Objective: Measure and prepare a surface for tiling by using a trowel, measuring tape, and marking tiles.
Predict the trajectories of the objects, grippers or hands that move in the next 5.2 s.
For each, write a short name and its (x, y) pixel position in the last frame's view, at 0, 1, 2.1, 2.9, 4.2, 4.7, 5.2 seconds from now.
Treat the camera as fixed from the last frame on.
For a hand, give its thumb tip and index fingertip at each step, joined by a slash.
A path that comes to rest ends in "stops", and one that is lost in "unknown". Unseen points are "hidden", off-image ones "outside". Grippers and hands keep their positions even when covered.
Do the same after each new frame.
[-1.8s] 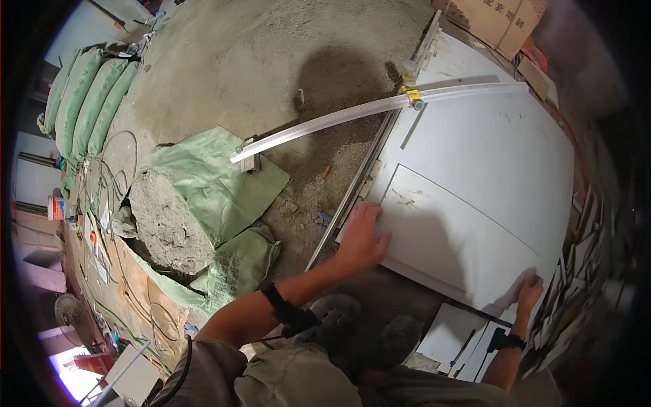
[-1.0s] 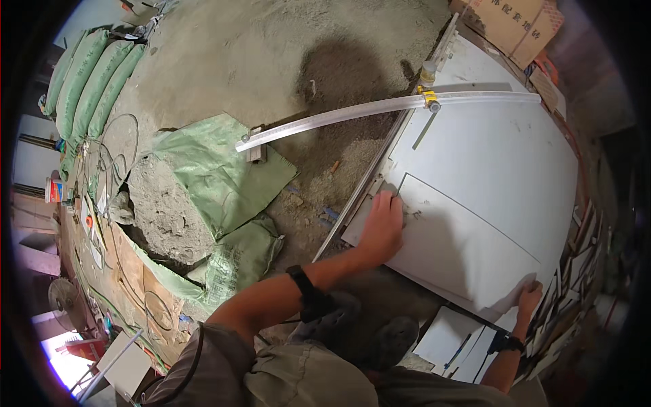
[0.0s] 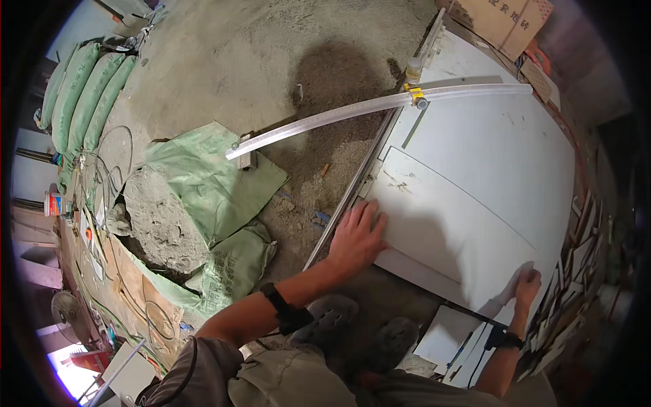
aluminum ruler tile cutter with yellow slider: (378, 104) (378, 104) (387, 99) (426, 109) (422, 283) (426, 284) (404, 289)
left hand: (386, 245)/(384, 215) (389, 258)/(382, 221) (322, 128)/(311, 110) (335, 132)/(331, 114) (347, 272)/(361, 253) (351, 275)/(363, 256) (370, 287)/(393, 272)
right hand: (525, 270)/(532, 269) (529, 265)/(537, 264) (520, 273)/(530, 271) (519, 273)/(530, 270) (508, 285)/(522, 280) (510, 290)/(524, 284) (476, 341)/(495, 304)

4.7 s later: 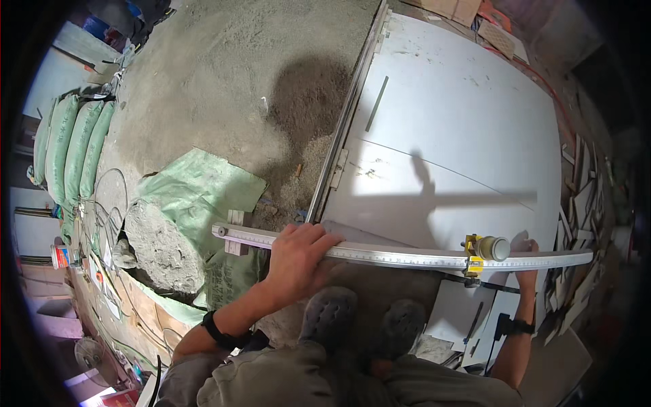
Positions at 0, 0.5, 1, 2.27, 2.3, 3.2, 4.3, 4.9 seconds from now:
aluminum ruler tile cutter with yellow slider: (412, 258) (397, 268) (382, 311) (402, 311) (403, 306) (435, 203) (429, 226) (415, 292)
left hand: (334, 262)/(339, 240) (354, 270)/(371, 251) (260, 234)/(243, 216) (282, 239)/(289, 237) (280, 233)/(288, 231) (321, 109)/(318, 115) (322, 128)/(322, 141) (287, 209)/(288, 220)
right hand: (514, 253)/(528, 244) (480, 309)/(492, 268) (465, 333)/(472, 319) (467, 323)/(475, 303) (467, 319)/(475, 299) (504, 198)/(505, 194) (508, 206)/(506, 199) (485, 279)/(485, 271)

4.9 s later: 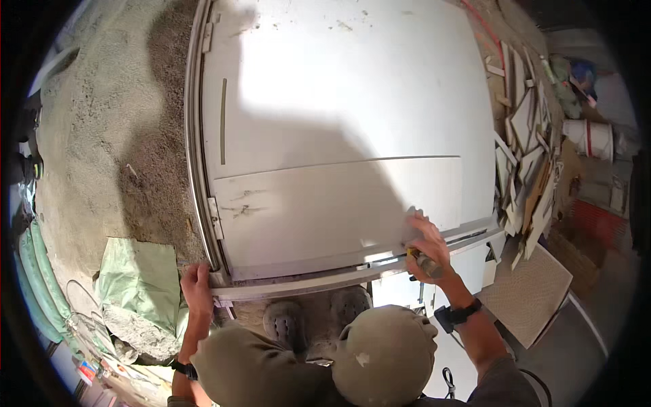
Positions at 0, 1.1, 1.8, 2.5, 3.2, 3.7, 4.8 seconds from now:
large white rectangular tile: (346, 212) (346, 212) (351, 207) (360, 198) stops
aluminum ruler tile cutter with yellow slider: (351, 277) (352, 84) stops
thin dark blue marking tool: (421, 291) (421, 291) (463, 218) (468, 212) (402, 251) (401, 250) (396, 258)
left hand: (200, 263)/(207, 270) (293, 260)/(316, 198) (297, 254)/(322, 206) (328, 256)/(338, 244) (327, 260)/(333, 249) (328, 262)/(332, 251) (289, 226)/(282, 202)
right hand: (414, 256)/(413, 248) (426, 273)/(434, 275) (464, 213)/(459, 216) (476, 203)/(468, 202) (399, 261)/(406, 262) (397, 257)/(405, 259) (491, 194)/(489, 194)

